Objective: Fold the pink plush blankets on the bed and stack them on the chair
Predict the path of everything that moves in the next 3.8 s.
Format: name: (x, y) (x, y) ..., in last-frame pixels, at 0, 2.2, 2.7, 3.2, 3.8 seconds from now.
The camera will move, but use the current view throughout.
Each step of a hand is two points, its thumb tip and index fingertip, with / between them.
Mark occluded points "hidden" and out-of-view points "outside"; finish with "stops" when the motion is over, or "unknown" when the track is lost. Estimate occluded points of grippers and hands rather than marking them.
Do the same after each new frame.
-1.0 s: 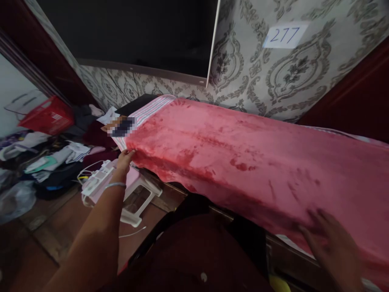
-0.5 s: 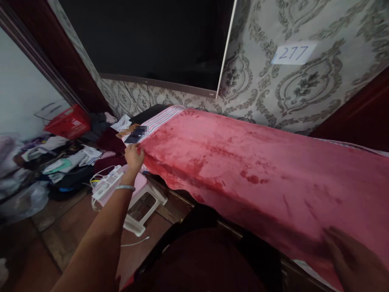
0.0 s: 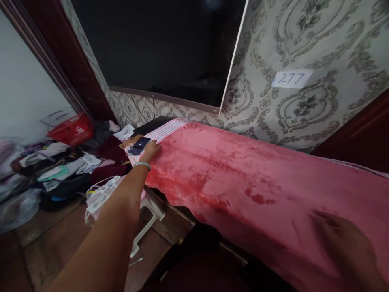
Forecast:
pink plush blanket: (274, 188) (242, 185) (239, 184) (285, 201) (286, 200)
right hand: (316, 217)/(313, 218) (311, 200)/(306, 199) (294, 198)/(289, 197) (318, 193)/(312, 191) (305, 204)/(295, 198)

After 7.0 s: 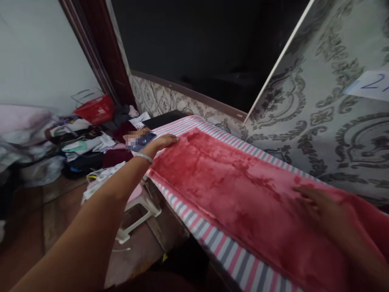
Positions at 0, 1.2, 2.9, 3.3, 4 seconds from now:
pink plush blanket: (292, 211) (347, 258) (300, 241) (294, 234) (265, 191)
left hand: (180, 143)/(178, 144) (166, 163)/(160, 164) unknown

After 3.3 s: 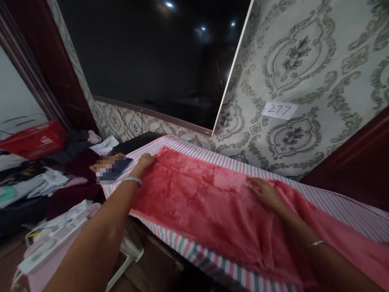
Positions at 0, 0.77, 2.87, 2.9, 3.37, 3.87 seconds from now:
pink plush blanket: (267, 219) (240, 191) (234, 182) (234, 181) (245, 185) (302, 202)
left hand: (155, 157)/(152, 161) (160, 140)/(158, 139) unknown
right hand: (250, 185)/(245, 180) (243, 162)/(244, 164) outside outside outside outside

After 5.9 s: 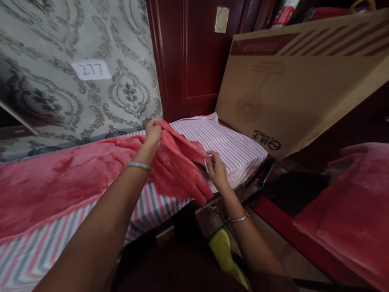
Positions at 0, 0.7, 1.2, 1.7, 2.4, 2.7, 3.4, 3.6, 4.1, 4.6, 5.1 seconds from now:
pink plush blanket: (97, 170) (100, 167) (100, 169) (99, 170) (95, 171) (83, 170) (98, 163) (118, 163) (150, 132) (178, 139) (191, 129)
left hand: (163, 128)/(162, 124) (172, 144)/(175, 139) (194, 179)/(197, 178) (193, 173)/(200, 170) (171, 163)/(171, 163) (147, 145)/(149, 146) (137, 137)/(137, 135) (145, 109)/(143, 107) outside (206, 51)/(208, 43) (203, 81)/(204, 78)
right hand: (206, 162)/(204, 154) (205, 171)/(202, 165) (206, 170)/(203, 166) (207, 162)/(202, 159) (212, 163)/(210, 161) (220, 160)/(218, 157) (210, 157)/(206, 149) (226, 131)/(223, 127) (299, 57)/(300, 43) (278, 101)/(275, 99) (245, 112)/(245, 113)

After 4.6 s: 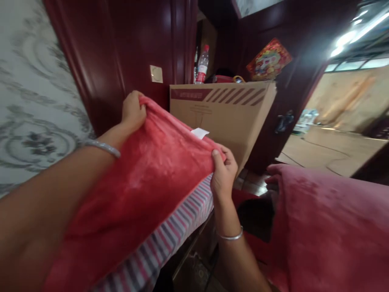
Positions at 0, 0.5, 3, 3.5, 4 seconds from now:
pink plush blanket: (115, 215) (145, 177) (154, 175) (144, 180) (120, 213)
left hand: (143, 105)/(144, 98) (152, 125)/(153, 122) unknown
right hand: (216, 150)/(213, 146) (197, 149)/(197, 149) (190, 162)/(189, 160) (190, 162)/(188, 161) (191, 164)/(191, 164)

